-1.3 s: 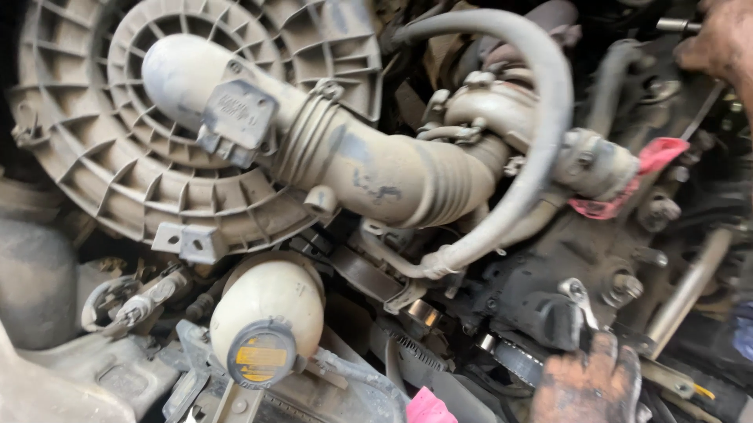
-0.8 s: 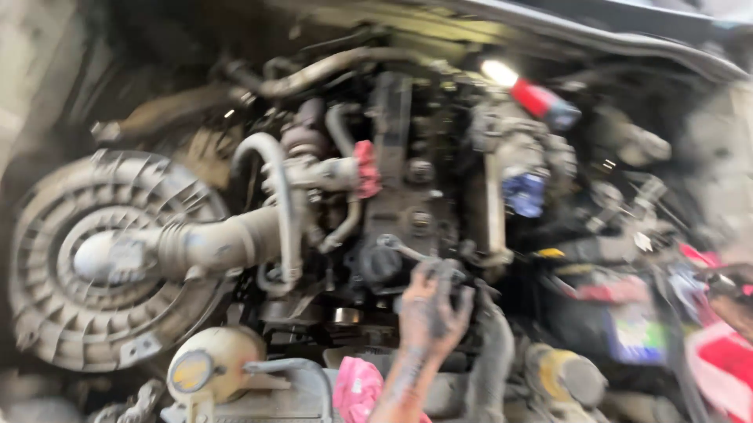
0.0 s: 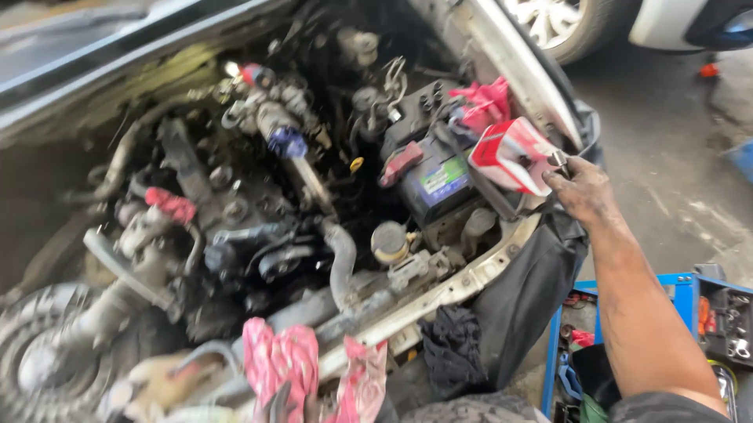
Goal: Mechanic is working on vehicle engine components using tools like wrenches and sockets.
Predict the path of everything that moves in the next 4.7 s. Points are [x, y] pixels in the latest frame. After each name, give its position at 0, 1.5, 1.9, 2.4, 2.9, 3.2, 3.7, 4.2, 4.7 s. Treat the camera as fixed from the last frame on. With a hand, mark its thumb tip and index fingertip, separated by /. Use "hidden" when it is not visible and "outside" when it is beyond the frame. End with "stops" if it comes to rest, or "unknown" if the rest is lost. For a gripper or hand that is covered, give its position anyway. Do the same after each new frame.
ratchet wrench with blue handle and socket extension: [245, 234] [245, 234] [245, 234] [245, 234] [245, 234] [236, 246] [283, 253] [286, 319] [291, 324]
right hand: [544, 182]/[551, 172] [459, 332]/[461, 305] [352, 316]/[345, 289] [354, 311]/[350, 287] [266, 310]/[250, 281] [225, 266]/[220, 244] [247, 277]/[237, 266] [245, 342]/[230, 330] [246, 358]/[224, 350]

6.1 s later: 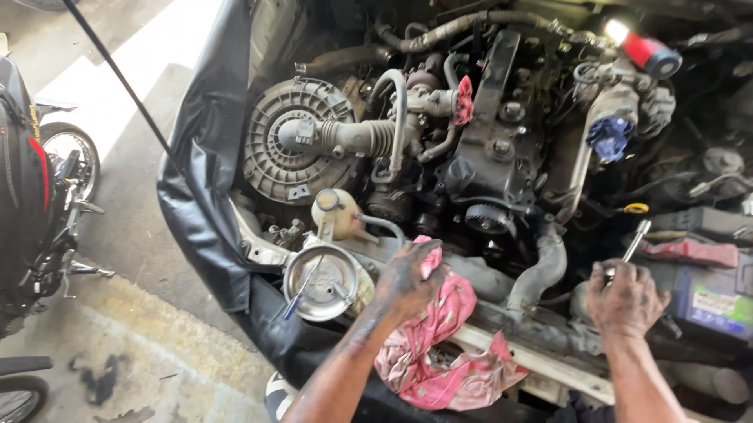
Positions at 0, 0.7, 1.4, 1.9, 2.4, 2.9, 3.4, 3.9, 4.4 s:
ratchet wrench with blue handle and socket extension: [624, 268] [617, 313] [613, 321] [579, 175] [550, 50] [518, 74] [523, 60] [517, 64] [526, 72]
left hand: [446, 270]/[433, 239] [458, 94]/[451, 77] [432, 94]/[428, 90] [445, 106]/[438, 98] [442, 110]/[435, 102] stops
right hand: [597, 268]/[609, 276] [601, 325]/[609, 328] [597, 318]/[608, 324] unknown

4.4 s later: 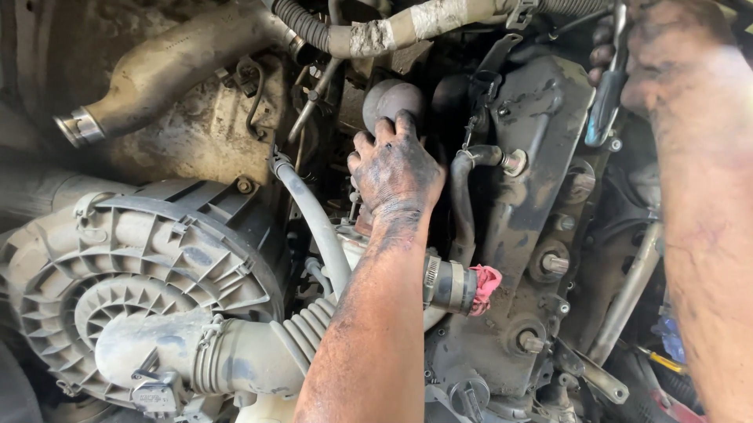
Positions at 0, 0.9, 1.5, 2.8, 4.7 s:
right hand: [653, 2]/[622, 14] [623, 51]/[619, 37] [608, 65]/[612, 53] [653, 16]/[645, 38] unknown

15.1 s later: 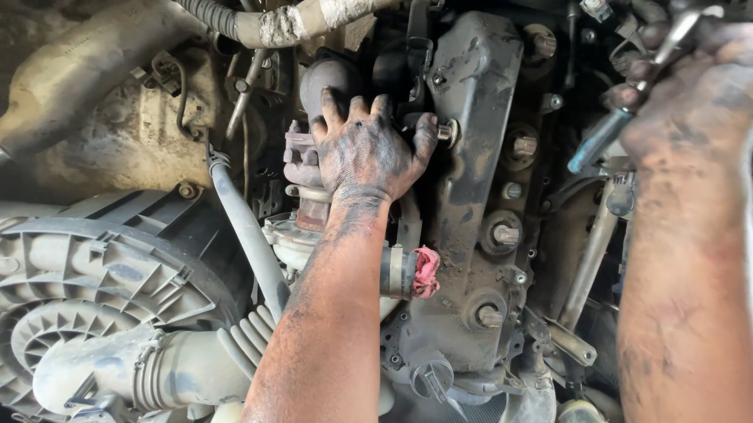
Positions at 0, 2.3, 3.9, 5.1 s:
ratchet wrench with blue handle and socket extension: [635, 96] outside hidden [509, 5]
left hand: [432, 120]/[379, 98] [397, 245]/[366, 233] [407, 190]/[368, 161] [399, 142]/[349, 119]
right hand: [712, 39]/[686, 24] outside unknown

